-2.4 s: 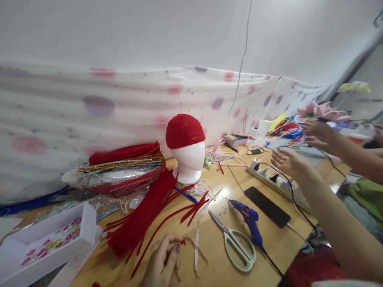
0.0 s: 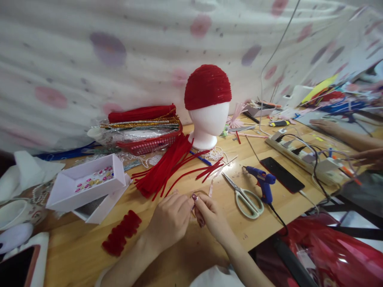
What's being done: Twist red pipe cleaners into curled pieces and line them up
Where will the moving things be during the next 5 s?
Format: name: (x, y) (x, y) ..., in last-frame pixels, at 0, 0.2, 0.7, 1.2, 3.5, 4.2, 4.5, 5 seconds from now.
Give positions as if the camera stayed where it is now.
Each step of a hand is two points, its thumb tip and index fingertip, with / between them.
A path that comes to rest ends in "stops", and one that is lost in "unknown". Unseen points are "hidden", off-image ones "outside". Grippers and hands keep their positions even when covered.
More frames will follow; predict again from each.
folded red pipe cleaner piece: hidden hidden hidden hidden hidden (226, 239) (229, 247) (225, 214)
scissors with pale green handles: (239, 194) (239, 194) (239, 194) (239, 194) (246, 195) (239, 273) (239, 270) (238, 234)
left hand: (188, 207)/(195, 205) (190, 210)/(196, 208) (193, 206)/(196, 215) (201, 207)/(191, 216) (200, 171)/(195, 177) (215, 248)/(227, 243) (218, 256)/(234, 254) (224, 217)/(233, 224)
right hand: (193, 194)/(198, 213) (194, 196)/(199, 212) (197, 199)/(200, 212) (200, 211)/(201, 221) (252, 200)/(244, 209) outside/(225, 259) outside/(232, 266) (229, 243)/(235, 238)

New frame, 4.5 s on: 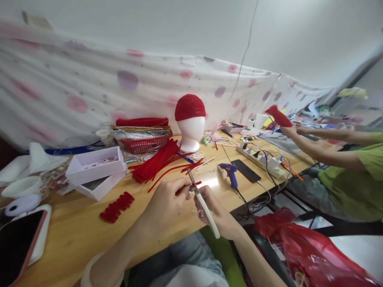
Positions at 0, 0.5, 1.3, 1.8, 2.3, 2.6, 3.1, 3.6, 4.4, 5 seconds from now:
folded red pipe cleaner piece: (195, 184) (196, 181) (186, 172) (176, 189) (178, 192) (184, 197) (178, 193) (180, 194) (174, 185) (172, 188)
scissors with pale green handles: (200, 199) (205, 192) (208, 181) stops
left hand: (188, 188)/(198, 189) (196, 179)/(202, 184) (188, 168)/(189, 170) (182, 180)/(183, 185) (180, 185)/(180, 191) (181, 187)/(178, 194) (178, 178)/(170, 189) (178, 179)/(170, 193) (181, 178)/(176, 186) (171, 174)/(165, 182)
right hand: (194, 211)/(198, 201) (198, 193)/(203, 195) (209, 181)/(211, 183) (186, 175)/(189, 190) (183, 180)/(188, 192) (187, 186)/(191, 198) (185, 188)/(187, 202) (185, 190)/(189, 205) (182, 187)/(181, 199) (176, 189)/(176, 201)

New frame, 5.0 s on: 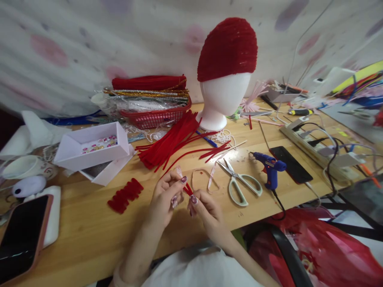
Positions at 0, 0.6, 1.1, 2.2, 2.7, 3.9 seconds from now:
folded red pipe cleaner piece: (188, 189) (184, 186) (170, 198) (144, 180) stops
row of curled red pipe cleaner pieces: (125, 195) (125, 195) (125, 195) (125, 195) (121, 196) (116, 204)
left hand: (188, 179)/(179, 185) (189, 183)/(184, 194) (155, 190)/(166, 192) (87, 223)/(87, 243) (103, 213)/(110, 209) (152, 206)/(158, 200)
right hand: (194, 198)/(193, 212) (191, 197)/(189, 211) (175, 209)/(175, 223) (155, 182)/(160, 193) (152, 181)/(152, 183) (210, 177)/(208, 174)

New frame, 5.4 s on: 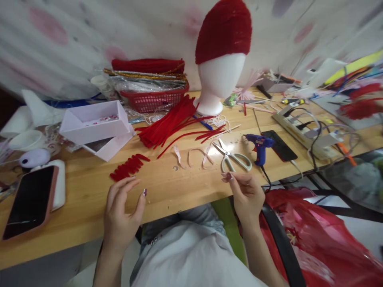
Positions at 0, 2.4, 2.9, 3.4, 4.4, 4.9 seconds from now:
short red pipe cleaner: hidden hidden hidden (200, 147) (193, 171) (194, 164)
pale pink ribbon: (193, 152) (193, 152) (193, 152) (193, 152) (177, 170) (172, 169)
left hand: (143, 191)/(142, 180) (163, 154)/(171, 146) (156, 156)/(161, 153) (166, 159)/(177, 146) (164, 172)/(163, 172) (154, 162)/(154, 159)
right hand: (230, 176)/(231, 178) (214, 125)/(206, 124) (216, 122)/(207, 119) (206, 150)/(205, 160) (187, 175)/(190, 182) (183, 167)/(193, 179)

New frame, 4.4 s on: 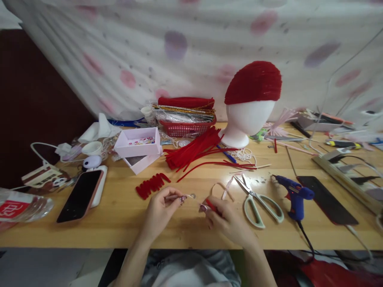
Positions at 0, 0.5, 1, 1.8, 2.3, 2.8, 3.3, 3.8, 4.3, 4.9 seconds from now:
short red pipe cleaner: (211, 205) (213, 197) (217, 185) (211, 187) (212, 194) (212, 200) (208, 193) (208, 192) (213, 198) (211, 203)
pale pink ribbon: (195, 200) (190, 197) (203, 207) (206, 209) (203, 204) (201, 207) (200, 200) (200, 200) (200, 202) (216, 195)
left hand: (182, 198)/(181, 198) (176, 188)/(176, 183) (191, 198)/(194, 197) (194, 200)/(193, 199) (196, 199)/(197, 197) (196, 201)/(196, 199) (198, 197)/(196, 196) (199, 195)/(198, 195) (192, 199)/(188, 201) (182, 208)/(188, 210)
right hand: (204, 208)/(206, 216) (201, 199)/(210, 215) (214, 187)/(211, 196) (210, 190)/(211, 204) (202, 201)/(205, 206) (199, 206)/(205, 215) (198, 202)/(203, 207) (201, 199)/(204, 204) (207, 199)/(209, 208) (206, 204)/(207, 210)

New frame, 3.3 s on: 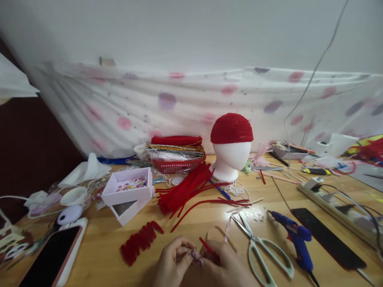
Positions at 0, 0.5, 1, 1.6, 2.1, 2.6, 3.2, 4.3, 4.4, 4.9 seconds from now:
folded red pipe cleaner piece: (157, 227) (157, 227) (157, 227) (157, 227) (150, 229) (130, 232) stops
short red pipe cleaner: (207, 246) (206, 244) (213, 252) (212, 260) (218, 256) (211, 239) (196, 255) (255, 262) (254, 263) (217, 277)
pale pink ribbon: (198, 257) (198, 256) (198, 259) (215, 247) stops
row of curled red pipe cleaner pieces: (138, 243) (138, 243) (138, 243) (138, 243) (133, 239) (107, 250) stops
left hand: (196, 254)/(194, 252) (196, 251)/(196, 250) (189, 258)/(184, 262) (177, 275)/(185, 276) (149, 239)/(155, 229) (166, 245)/(169, 226) (180, 249)/(185, 249) (182, 197)/(181, 202) (181, 194)/(180, 198) (201, 269)/(209, 278)
right hand: (197, 261)/(203, 268) (200, 256)/(203, 264) (206, 255)/(210, 268) (206, 263)/(208, 271) (214, 256)/(210, 261) (212, 245)/(207, 237) (211, 255)/(206, 261) (245, 248)/(239, 242) (245, 248)/(238, 243) (213, 278)/(206, 268)

